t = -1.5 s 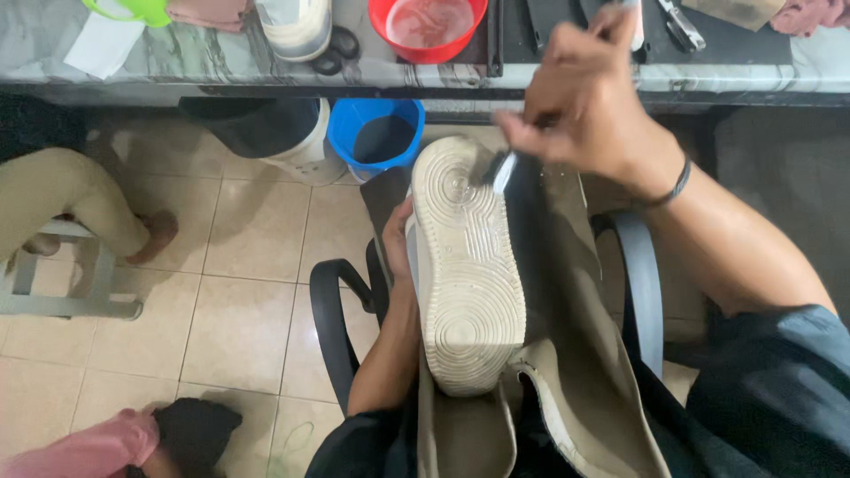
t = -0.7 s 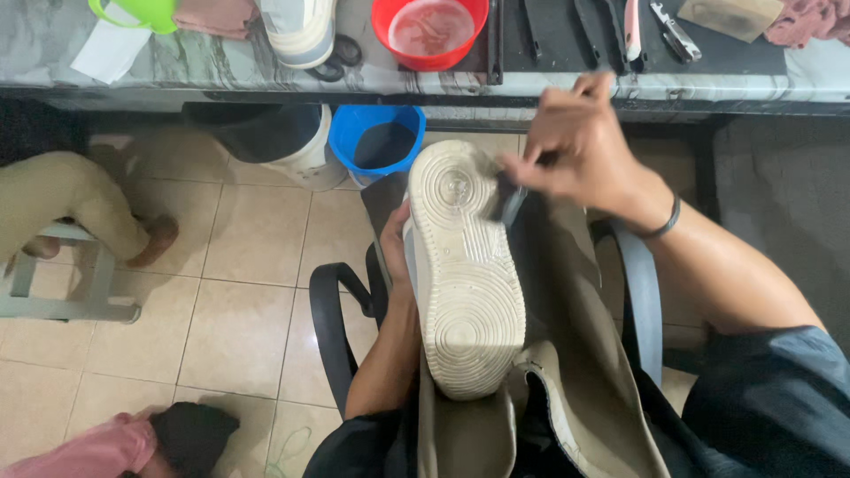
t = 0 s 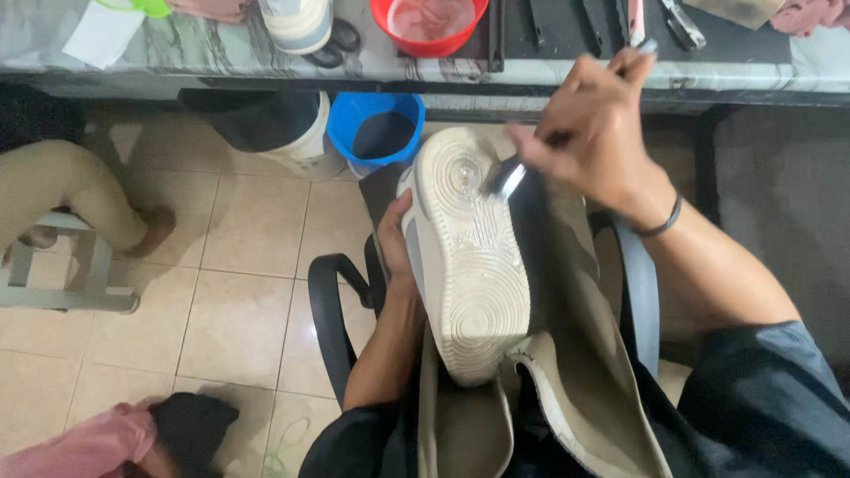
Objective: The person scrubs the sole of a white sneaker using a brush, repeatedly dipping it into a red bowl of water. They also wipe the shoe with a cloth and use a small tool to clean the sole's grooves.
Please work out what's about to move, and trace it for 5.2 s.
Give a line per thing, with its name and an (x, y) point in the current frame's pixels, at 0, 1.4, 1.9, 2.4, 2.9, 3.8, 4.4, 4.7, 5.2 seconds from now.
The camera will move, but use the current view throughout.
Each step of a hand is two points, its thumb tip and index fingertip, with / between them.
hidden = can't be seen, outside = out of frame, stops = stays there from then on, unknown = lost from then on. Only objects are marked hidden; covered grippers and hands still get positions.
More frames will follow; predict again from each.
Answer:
white sneaker: (467, 255) (463, 261) (453, 241) (438, 244) (455, 244) (428, 228) (424, 227) (426, 225) (431, 223)
small black brush: (538, 150) (516, 223) (532, 202) (549, 179) (565, 159) (499, 226) (521, 211) (528, 202) (494, 224)
left hand: (413, 205)/(450, 182) (415, 195)/(451, 174) (394, 195)/(413, 179) (377, 201)/(402, 183) (393, 193)/(414, 182) (362, 186)/(366, 205) (355, 202)/(358, 207) (356, 203)/(356, 215) (364, 202)/(362, 200)
right hand: (504, 151)/(550, 170) (480, 229)/(522, 225) outside unknown

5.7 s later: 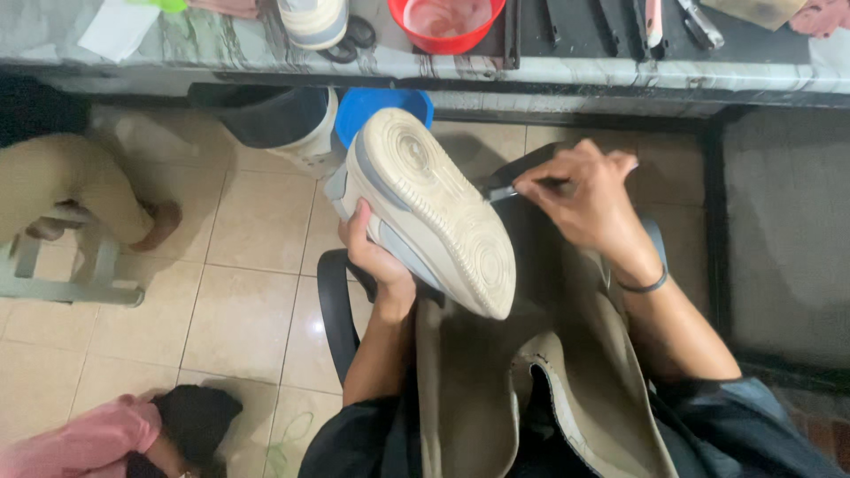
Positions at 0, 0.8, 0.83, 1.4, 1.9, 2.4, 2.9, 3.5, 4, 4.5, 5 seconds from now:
white sneaker: (425, 212) (465, 253) (463, 254) (469, 257) (468, 258) (468, 262) (469, 251) (450, 223) (467, 243) (472, 247) (454, 243)
small black brush: (538, 183) (513, 177) (506, 195) (496, 163) (510, 189) (516, 184) (540, 161) (537, 185) (554, 156) (559, 144) outside
left hand: (366, 205)/(357, 196) (404, 189)/(438, 171) (407, 188)/(440, 170) (426, 188)/(449, 183) (424, 188)/(448, 183) (426, 198)/(453, 187) (416, 191)/(443, 180) (412, 188)/(408, 177) (409, 189)/(418, 180) (416, 199)/(439, 196) (400, 204)/(409, 180)
right hand: (517, 199)/(519, 202) (498, 203)/(504, 195) (496, 222)/(502, 212) (491, 197)/(491, 184) (510, 217)/(513, 212) (518, 205)/(516, 199) (524, 195)/(522, 185) (514, 189)/(518, 185) (531, 165)/(538, 162) (525, 170)/(532, 162) outside

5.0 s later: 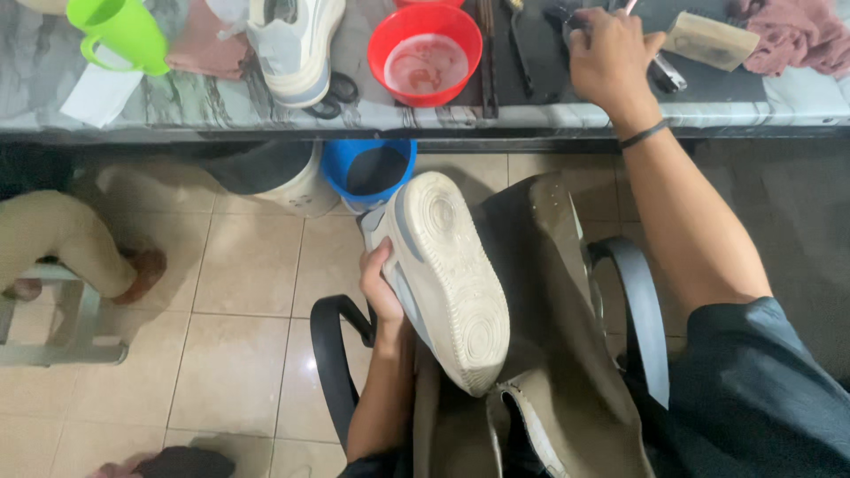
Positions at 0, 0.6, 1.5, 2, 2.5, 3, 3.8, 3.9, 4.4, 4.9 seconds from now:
white sneaker: (444, 280) (430, 269) (414, 263) (436, 283) (477, 292) (479, 294) (477, 294) (480, 295) (481, 295) (481, 285)
small black brush: (571, 27) (547, 31) stops
long black wire brush: (487, 56) (480, 14) outside (482, 62) (543, 185) (526, 221) (530, 247) (535, 227) (525, 258) (531, 172)
left hand: (388, 245)/(395, 220) (378, 244)/(382, 230) (361, 239)/(371, 230) (372, 243)/(390, 220) (426, 227)/(447, 224) (423, 229)/(448, 224) (426, 227)/(451, 221) (427, 226)/(452, 224) (433, 224)/(464, 209) (436, 223)/(459, 221)
right hand: (577, 36)/(575, 18) (490, 64)/(513, 75) outside (513, 72)/(514, 50) (530, 100)/(564, 104) (515, 140)/(546, 141) (521, 150)/(550, 152) (524, 146)/(551, 152) (519, 150)/(548, 154) (526, 117)/(557, 120)

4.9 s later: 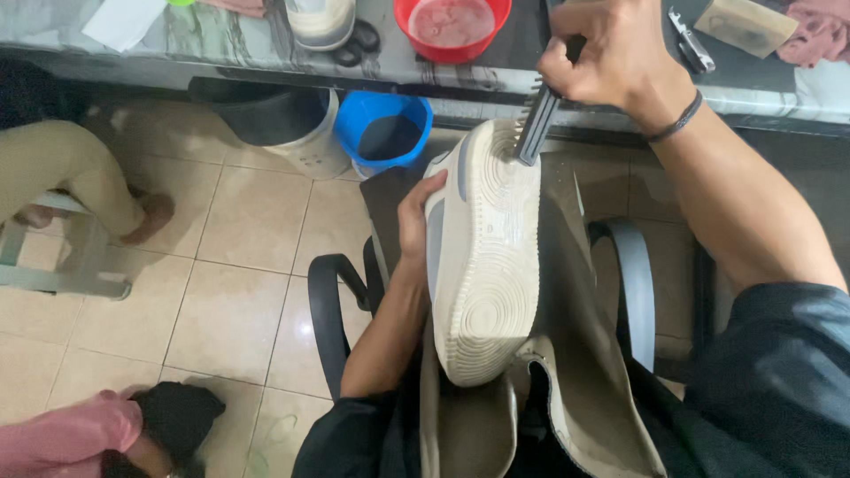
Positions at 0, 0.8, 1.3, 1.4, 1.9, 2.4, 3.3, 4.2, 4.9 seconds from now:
white sneaker: (483, 252) (486, 259) (481, 255) (487, 261) (476, 254) (476, 259) (473, 262) (461, 258) (448, 248)
long black wire brush: (547, 100) (534, 145) (521, 168) (539, 128) (535, 171) (544, 167) (534, 199) (579, 55) (536, 23)
left hand: (446, 186)/(469, 187) (450, 188)/(465, 192) (451, 187)/(475, 187) (453, 189)/(476, 190) (443, 188)/(463, 188) (440, 187)/(459, 188) (430, 190)/(442, 192) (417, 198)/(435, 190) (398, 197)/(414, 196)
right hand: (547, 84)/(578, 89) (535, 101)/(558, 108) (518, 120)/(543, 130) (542, 94)/(565, 101) (533, 127)/(557, 138) (552, 118)/(571, 124) (537, 141)/(559, 151) (604, 28)/(622, 66) unknown

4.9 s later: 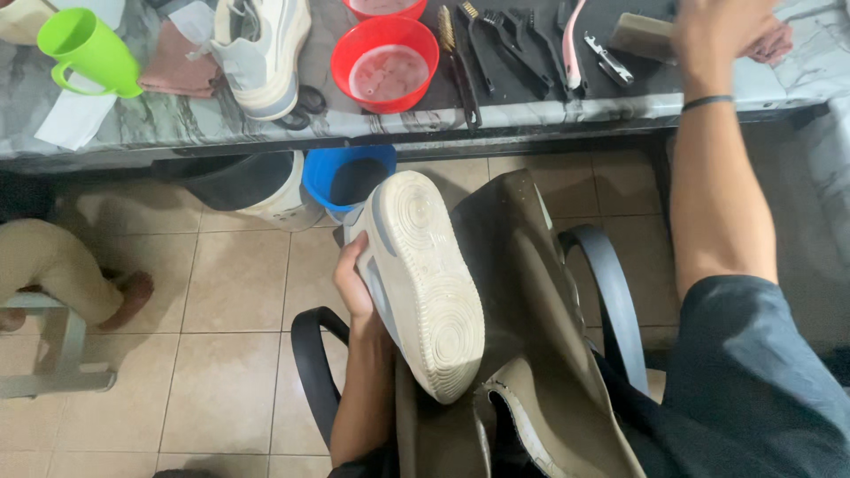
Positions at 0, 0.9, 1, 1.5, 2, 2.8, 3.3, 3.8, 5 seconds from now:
white sneaker: (421, 283) (462, 248) (444, 248) (450, 257) (447, 260) (396, 218) (373, 224) (422, 259) (436, 270)
small black brush: (515, 53) (515, 53) (515, 53) (515, 53) (515, 53) (519, 41) outside (428, 60) (504, 193)
crumpled pink cloth: hidden (502, 165) (479, 177) (472, 202) (476, 174) (729, 35) stops
left hand: (364, 241)/(380, 237) (430, 181)/(423, 184) (404, 187)/(397, 173) (395, 202)/(399, 185) (414, 219)/(420, 215) (380, 218)/(377, 202) (361, 221)/(346, 214) (348, 218)/(370, 203) (398, 245)/(374, 209)

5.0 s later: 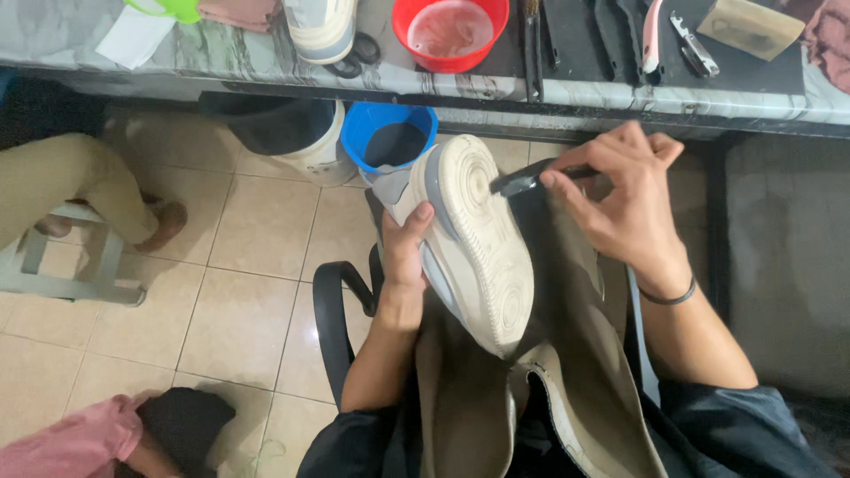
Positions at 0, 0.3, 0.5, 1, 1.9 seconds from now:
small black brush: (551, 174) (564, 176) (559, 181) (545, 203) (544, 181)
left hand: (431, 212)/(411, 173) (438, 209)/(430, 173) (441, 211)/(430, 169) (445, 212)/(433, 174) (430, 212)/(425, 172)
right hand: (539, 192)/(548, 186) (548, 190)/(557, 186) (545, 193)/(551, 188) (531, 207)/(537, 204) (534, 186)/(545, 185)

